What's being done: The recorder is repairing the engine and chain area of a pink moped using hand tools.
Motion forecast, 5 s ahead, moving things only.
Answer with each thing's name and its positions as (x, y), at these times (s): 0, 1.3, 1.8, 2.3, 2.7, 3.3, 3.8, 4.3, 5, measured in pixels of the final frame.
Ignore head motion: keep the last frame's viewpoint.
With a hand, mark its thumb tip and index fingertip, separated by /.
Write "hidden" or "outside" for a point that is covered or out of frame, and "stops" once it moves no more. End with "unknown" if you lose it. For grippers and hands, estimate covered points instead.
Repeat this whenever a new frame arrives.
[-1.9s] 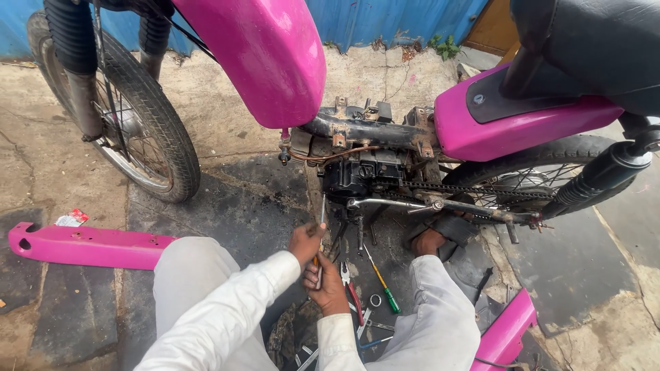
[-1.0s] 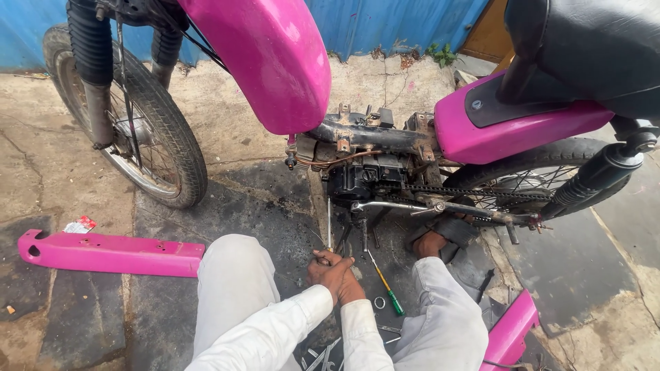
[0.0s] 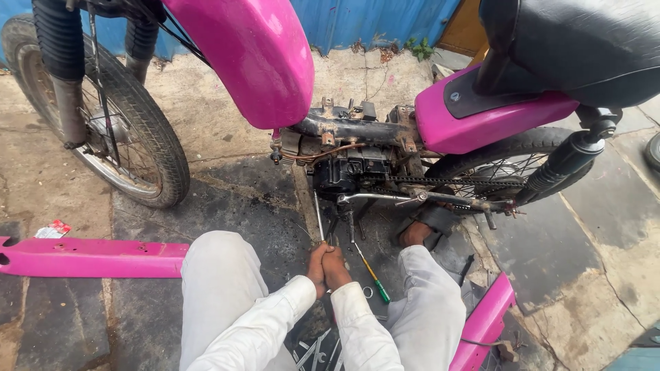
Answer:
orange-handled screwdriver: (323, 240) (331, 276) (374, 292) (362, 301) (360, 303) (357, 306) (354, 309) (373, 266) (393, 227)
left hand: (330, 247)/(338, 252) (339, 260)/(333, 258) (343, 274)/(337, 278) (339, 280)/(335, 267) (300, 321)/(305, 317) (316, 321)/(311, 306) (307, 303)/(308, 289) (303, 297)/(301, 297) (301, 303)/(300, 305)
right hand: (319, 249)/(317, 261) (316, 306)/(318, 307) (383, 303)/(382, 297) (369, 313)/(374, 304) (364, 310)/(369, 304) (367, 310)/(372, 305) (361, 321)/(360, 313) (369, 265)/(374, 261) (394, 227)/(388, 224)

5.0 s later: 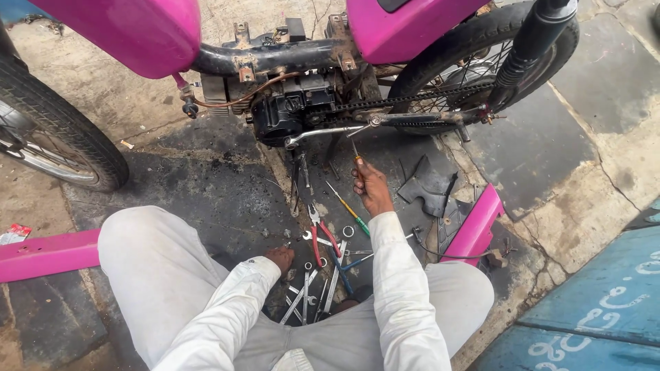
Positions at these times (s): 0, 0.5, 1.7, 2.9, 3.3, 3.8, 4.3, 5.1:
orange-handled screwdriver: (359, 161) (347, 165) (340, 168) (338, 168) (338, 170) stops
left hand: (289, 255)/(290, 257) (290, 254)/(290, 257) (318, 229)/(314, 222) (311, 253)/(309, 238) (317, 247)/(316, 230) (323, 242)/(320, 224) (305, 179)/(310, 184) (311, 196)/(299, 186)
right hand: (360, 161)/(354, 159) (347, 166)/(343, 166) (342, 168)/(337, 170) (346, 166)/(337, 169) (337, 170)/(338, 167) (350, 178)/(343, 174) (344, 173)/(336, 177) (333, 177)/(335, 175)

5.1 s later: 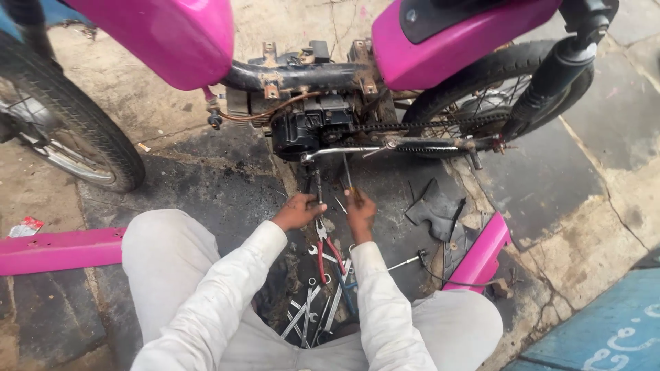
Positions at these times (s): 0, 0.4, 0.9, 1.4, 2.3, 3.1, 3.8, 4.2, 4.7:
orange-handled screwdriver: (351, 188) (389, 197) (336, 194) (331, 225) (292, 203) (301, 218) (300, 214) stops
left hand: (325, 207)/(313, 197) (305, 222)/(302, 208) (340, 191)/(332, 178) (333, 232)/(329, 226) (304, 200)/(294, 188) (308, 213)/(298, 198) (308, 210)/(303, 216) (306, 206)/(304, 221) (308, 203)/(294, 216)
right hand: (347, 190)/(349, 189) (379, 202)/(389, 196) (335, 210)/(336, 198) (315, 248)/(320, 237) (289, 250)/(286, 238) (304, 238)/(298, 235) (308, 241)/(304, 245) (306, 243)/(303, 249) (303, 247)/(304, 251)

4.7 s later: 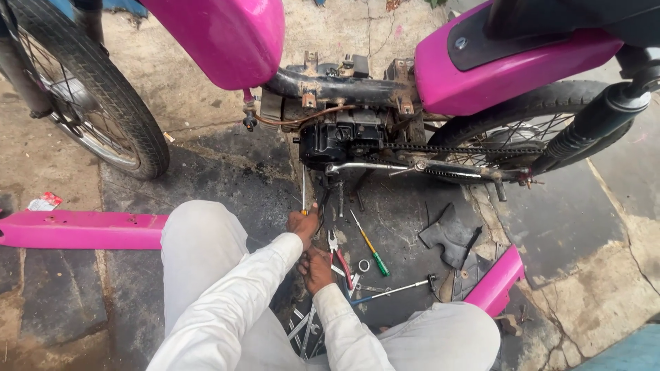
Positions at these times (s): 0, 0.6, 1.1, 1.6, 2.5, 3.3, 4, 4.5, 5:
orange-handled screwdriver: (304, 210) (304, 209) (310, 214) (311, 215) (377, 263) (390, 254) stops
long silver T-handle socket wrench: hidden hidden hidden hidden hidden hidden hidden (463, 350) (420, 356)
dirty rag: hidden hidden hidden hidden hidden (342, 256) (316, 275) stops
left hand: (316, 204)/(300, 216) (314, 203)/(300, 216) (321, 211)/(317, 217) (324, 211)/(317, 220) (302, 290)/(304, 290) (352, 233)/(353, 236) (371, 292)/(367, 289) (354, 310)/(351, 303) (319, 296)/(318, 289)
right hand: (306, 247)/(306, 251) (305, 243)/(304, 249) (306, 244)/(303, 248) (305, 249)/(315, 255) (358, 275)/(360, 278) (350, 254)/(351, 237) (377, 241)/(383, 228) (490, 286)/(487, 285) (385, 341)/(388, 352)

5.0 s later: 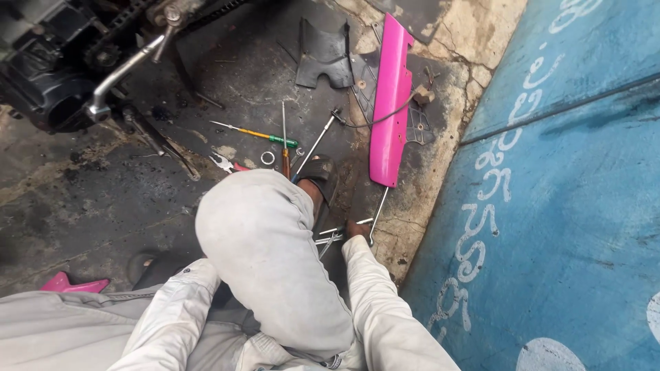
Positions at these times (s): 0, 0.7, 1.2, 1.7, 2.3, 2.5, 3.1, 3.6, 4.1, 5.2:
long silver T-handle socket wrench: (379, 209) (364, 185) hidden hidden (69, 292) (84, 259) (129, 240) (106, 231) (94, 234) (107, 260)
left hand: (258, 247)/(254, 240) outside unknown
right hand: (348, 220)/(358, 224) (393, 183)/(374, 187) (406, 160)/(410, 154) unknown

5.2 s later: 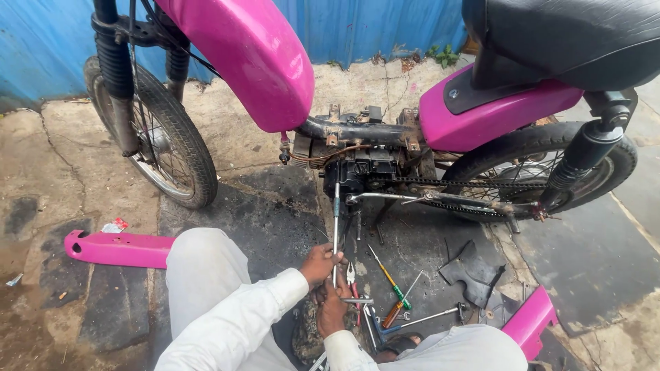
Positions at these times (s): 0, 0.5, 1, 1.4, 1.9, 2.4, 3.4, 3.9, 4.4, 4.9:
long silver T-handle socket wrench: (335, 243) (335, 229) (337, 234) (333, 230) (334, 229) (336, 230) (343, 229) (342, 227) (344, 220) (340, 225)
left hand: (342, 254)/(340, 246) (368, 294)/(327, 236) (367, 301)/(329, 241) (363, 297)/(324, 241) (364, 296)/(326, 237) (382, 287)/(332, 233) (386, 279)/(363, 288) (374, 279)/(355, 287) (360, 273)/(348, 239) (362, 279)/(334, 227)
right hand: (327, 279)/(328, 265) (368, 297)/(333, 245) (353, 269)/(339, 253) (383, 271)/(373, 252) (501, 203)/(490, 188) (489, 193)/(499, 180) (515, 189)/(498, 170) (509, 183)/(491, 175) (510, 183)/(496, 174) (478, 193)/(489, 185)

